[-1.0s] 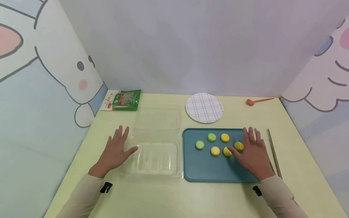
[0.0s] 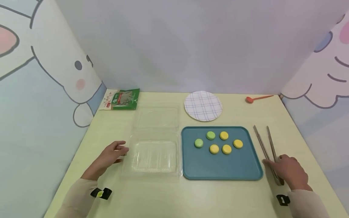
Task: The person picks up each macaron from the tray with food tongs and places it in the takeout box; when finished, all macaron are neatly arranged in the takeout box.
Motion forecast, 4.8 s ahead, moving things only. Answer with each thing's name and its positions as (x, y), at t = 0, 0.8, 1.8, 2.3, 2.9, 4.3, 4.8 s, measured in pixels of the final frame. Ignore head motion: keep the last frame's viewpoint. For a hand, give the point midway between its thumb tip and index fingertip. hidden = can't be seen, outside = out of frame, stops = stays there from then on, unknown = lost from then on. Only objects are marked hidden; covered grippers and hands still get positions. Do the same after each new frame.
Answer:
metal food tongs: (269, 149) (270, 144) (260, 146) (261, 154) (259, 157) (239, 143) (225, 138)
yellow macaron: (238, 144) (238, 144) (238, 144) (238, 144) (238, 143) (218, 131) (204, 129)

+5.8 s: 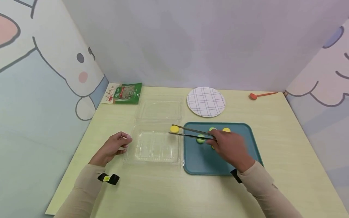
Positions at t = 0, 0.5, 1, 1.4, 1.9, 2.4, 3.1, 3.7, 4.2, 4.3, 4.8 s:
metal food tongs: (195, 134) (189, 135) (186, 135) (184, 136) (186, 137) (187, 137) (205, 138) (225, 143) (230, 144) (230, 146) (224, 149)
yellow macaron: (174, 129) (170, 133) (168, 135) stops
right hand: (208, 140) (202, 142) (196, 141) (193, 140) (195, 142) (198, 144) (219, 149) (239, 153) (244, 156) (244, 157) (239, 160)

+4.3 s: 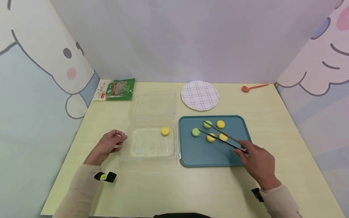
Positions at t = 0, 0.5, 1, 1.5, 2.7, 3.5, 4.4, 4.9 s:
metal food tongs: (225, 138) (219, 141) (217, 142) (217, 137) (191, 145) (182, 148) (186, 142) (188, 136)
green macaron: (196, 132) (196, 132) (196, 132) (195, 127) (167, 144) (164, 151) stops
right hand: (239, 148) (234, 151) (230, 150) (232, 146) (205, 150) (195, 152) (199, 147) (201, 142)

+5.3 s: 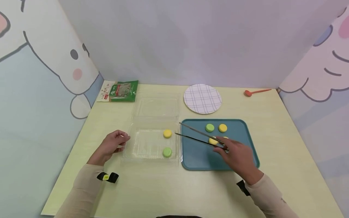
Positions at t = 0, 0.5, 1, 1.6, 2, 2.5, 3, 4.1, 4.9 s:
metal food tongs: (203, 137) (220, 137) (229, 138) (238, 137) (243, 139) (243, 139) (243, 137) (217, 132) (195, 133)
yellow macaron: (222, 128) (222, 128) (222, 128) (222, 128) (222, 128) (223, 127) (222, 125) (196, 121) (174, 125)
right hand: (217, 146) (232, 147) (241, 149) (251, 149) (256, 150) (256, 151) (255, 148) (230, 142) (209, 140)

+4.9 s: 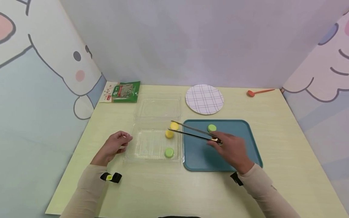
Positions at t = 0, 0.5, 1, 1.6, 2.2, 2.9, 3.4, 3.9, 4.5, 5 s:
metal food tongs: (196, 133) (185, 136) (178, 135) (176, 134) (175, 136) (182, 137) (189, 137) (201, 137) (219, 136) (235, 142)
yellow macaron: (174, 126) (164, 131) (159, 133) stops
right hand: (210, 141) (198, 142) (189, 141) (184, 138) (183, 140) (193, 142) (200, 144) (213, 146) (230, 146) (247, 154)

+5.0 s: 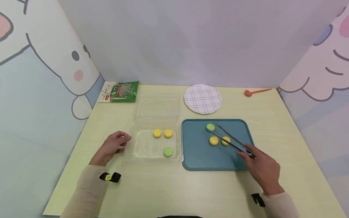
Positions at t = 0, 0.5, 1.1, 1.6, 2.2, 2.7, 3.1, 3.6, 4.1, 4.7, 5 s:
metal food tongs: (233, 141) (243, 149) (248, 156) (249, 156) (245, 150) (228, 142) (213, 141) (194, 143) (188, 144) (181, 148) (177, 149)
yellow macaron: (226, 141) (226, 141) (226, 141) (226, 139) (222, 132) (204, 127) (187, 129) (170, 137) (164, 140) (159, 147) (156, 149)
right hand: (245, 152) (255, 163) (261, 169) (262, 169) (259, 161) (240, 152) (226, 149) (207, 150) (200, 151) (191, 153) (185, 154)

